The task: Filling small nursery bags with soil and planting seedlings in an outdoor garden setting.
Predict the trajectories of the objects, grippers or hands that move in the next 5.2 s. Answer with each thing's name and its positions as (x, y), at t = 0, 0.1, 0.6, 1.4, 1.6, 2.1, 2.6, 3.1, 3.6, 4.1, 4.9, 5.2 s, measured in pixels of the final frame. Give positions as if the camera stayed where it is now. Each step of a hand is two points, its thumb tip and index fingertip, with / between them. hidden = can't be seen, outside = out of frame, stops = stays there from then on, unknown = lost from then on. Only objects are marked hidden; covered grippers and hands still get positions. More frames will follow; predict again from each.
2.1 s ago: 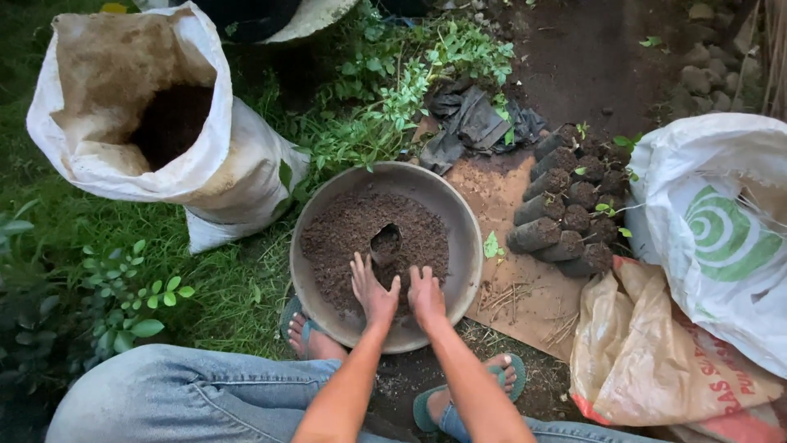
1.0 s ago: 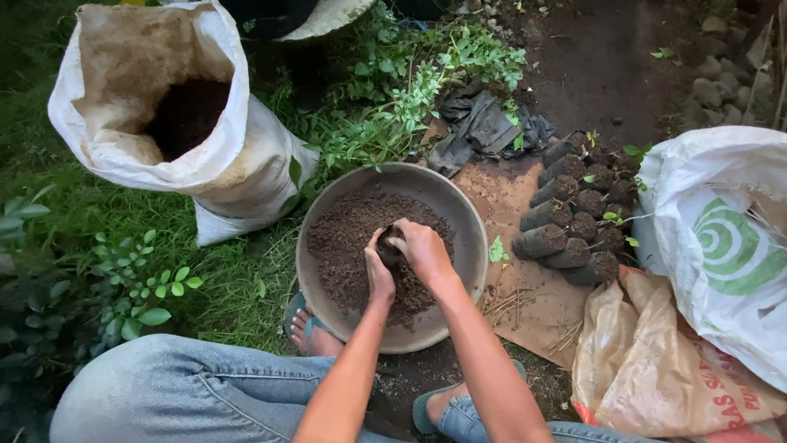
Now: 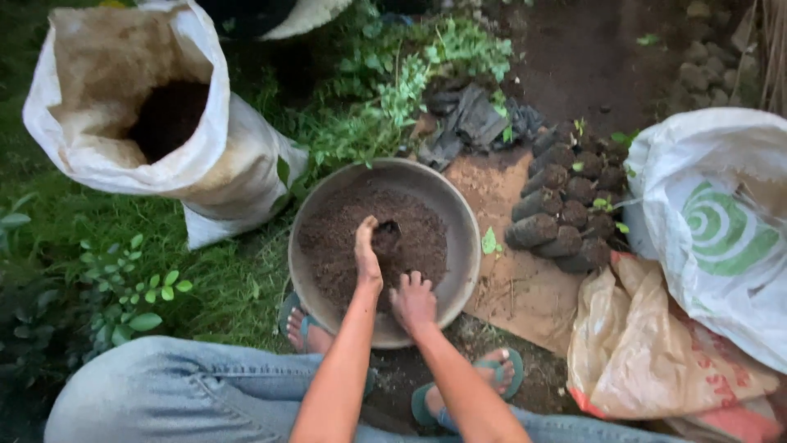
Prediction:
left hand: (369, 227)/(371, 216) (349, 237)/(363, 220) (349, 242)/(371, 222) (374, 234)/(373, 221) (370, 233)/(373, 220) (359, 236)/(366, 221) (342, 238)/(365, 215) (330, 244)/(350, 217) (350, 249)/(362, 229) (392, 253)/(362, 228) (380, 264)/(363, 230) (392, 251)/(363, 222)
right hand: (391, 293)/(404, 282) (379, 313)/(389, 291) (400, 265)/(403, 245) (390, 237)/(388, 227) (381, 250)/(385, 246) (398, 248)/(381, 228) (367, 252)/(388, 225) (368, 253)/(394, 222) (373, 268)/(386, 227) (426, 237)/(420, 219) (385, 327)/(387, 304) (404, 265)/(407, 251)

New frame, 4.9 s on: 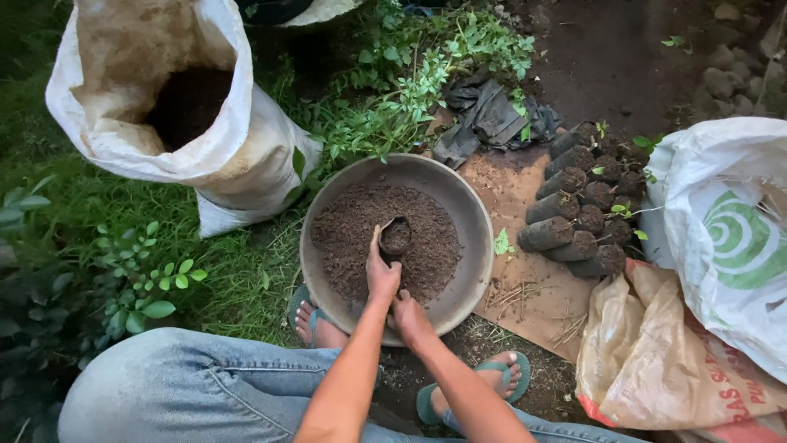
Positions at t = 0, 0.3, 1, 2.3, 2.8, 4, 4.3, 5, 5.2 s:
left hand: (392, 261)/(376, 225) (404, 248)/(376, 217) (410, 245)/(380, 216) (396, 223)/(391, 212) (392, 225)/(390, 209) (360, 270)/(357, 260) (367, 277)/(373, 293) (361, 230)/(377, 215) (367, 228)/(385, 212)
right hand: (392, 323)/(395, 301) (415, 263)/(419, 249) (406, 234)/(395, 212) (416, 223)/(415, 211) (411, 229)/(401, 214) (392, 289)/(414, 283) (379, 298)/(390, 282) (396, 290)/(399, 277) (413, 246)/(418, 229)

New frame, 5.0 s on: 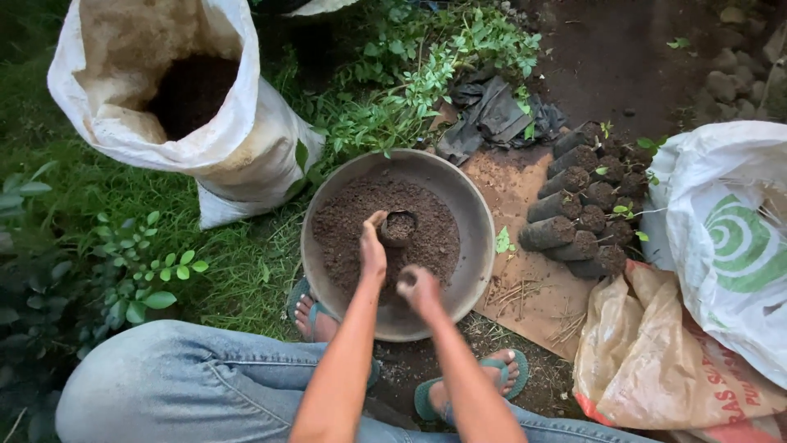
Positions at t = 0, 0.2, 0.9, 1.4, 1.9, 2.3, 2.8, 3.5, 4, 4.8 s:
left hand: (366, 225)/(382, 211) (372, 223)/(391, 208) (392, 214)/(392, 203) (391, 211)/(394, 201) (380, 211)/(390, 199) (349, 208)/(357, 198) (367, 218)/(386, 208) (390, 222)/(393, 201) (400, 216)/(398, 198) (391, 212)/(392, 201)
right hand: (399, 286)/(402, 273) (418, 242)/(424, 225) (416, 225)/(415, 213) (417, 225)/(407, 215) (385, 300)/(405, 288) (358, 310)/(365, 295) (413, 240)/(422, 224) (419, 216)/(422, 207) (428, 228)/(429, 205) (436, 251)/(444, 235)

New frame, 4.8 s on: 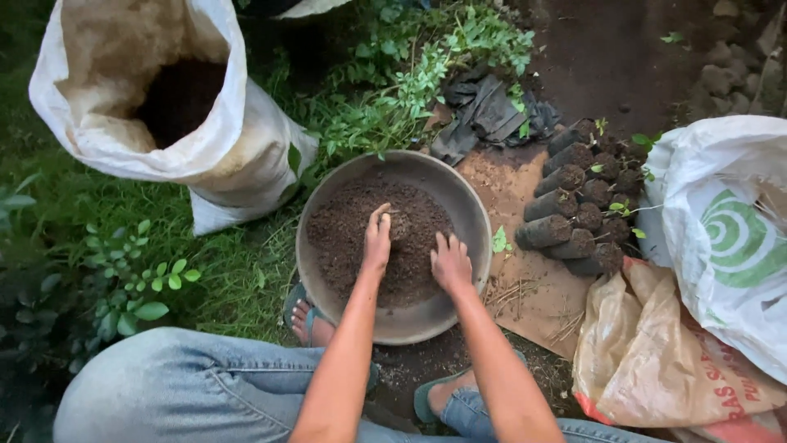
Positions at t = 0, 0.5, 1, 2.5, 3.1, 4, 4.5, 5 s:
thin seedling cutting: hidden hidden hidden hidden hidden (516, 288) (510, 279) (427, 205)
left hand: (385, 213)/(386, 202) (342, 219)/(361, 206) (342, 217)/(350, 207) (377, 212)/(390, 204) (381, 214)/(393, 206) (378, 215)/(393, 205) (372, 216)/(392, 205) (373, 221)/(386, 205)
right hand: (432, 251)/(439, 235) (370, 305)/(383, 293) (367, 307)/(366, 298) (416, 242)/(430, 233) (509, 301)/(519, 301) (505, 295)/(512, 295) (507, 281)/(511, 278) (416, 215)/(417, 206)

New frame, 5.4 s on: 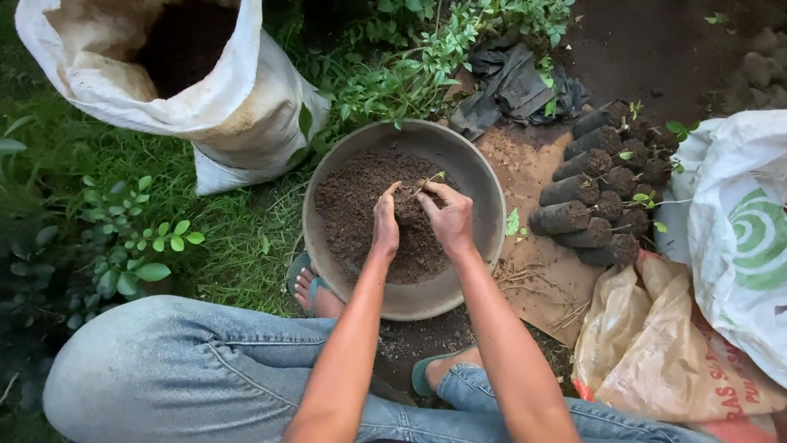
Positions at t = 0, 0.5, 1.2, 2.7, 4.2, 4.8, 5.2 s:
left hand: (387, 198)/(400, 181) (392, 194)/(400, 183) (415, 196)/(411, 193) (368, 224)/(376, 218) (421, 206)/(403, 181) (360, 205)/(383, 190) (335, 206)/(357, 192)
right hand: (418, 193)/(419, 182) (408, 205)/(412, 196) (428, 207)/(427, 198) (416, 250)/(419, 238) (433, 232)/(461, 191) (412, 271)/(428, 259) (377, 285)/(377, 273)

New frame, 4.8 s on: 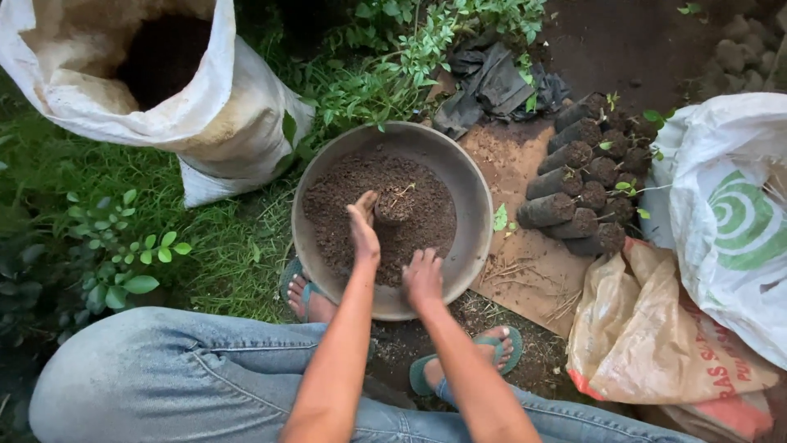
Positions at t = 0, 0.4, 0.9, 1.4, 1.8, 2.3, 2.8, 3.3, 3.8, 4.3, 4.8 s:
left hand: (347, 206)/(369, 190) (323, 208)/(344, 194) (346, 196)/(373, 181) (359, 198)/(380, 182) (365, 204)/(361, 183) (387, 190)/(392, 178) (407, 218)/(386, 177) (400, 204)/(371, 182) (377, 195)/(383, 179) (391, 194)/(388, 181) (384, 199)/(398, 187)
right hand: (404, 269)/(419, 256) (369, 284)/(369, 272) (416, 206)/(417, 189) (384, 182)/(382, 183) (397, 163)/(385, 157) (446, 201)/(445, 196) (417, 224)/(418, 203) (407, 248)/(410, 240) (410, 210)/(413, 189) (402, 204)/(404, 194) (405, 205)/(403, 180)

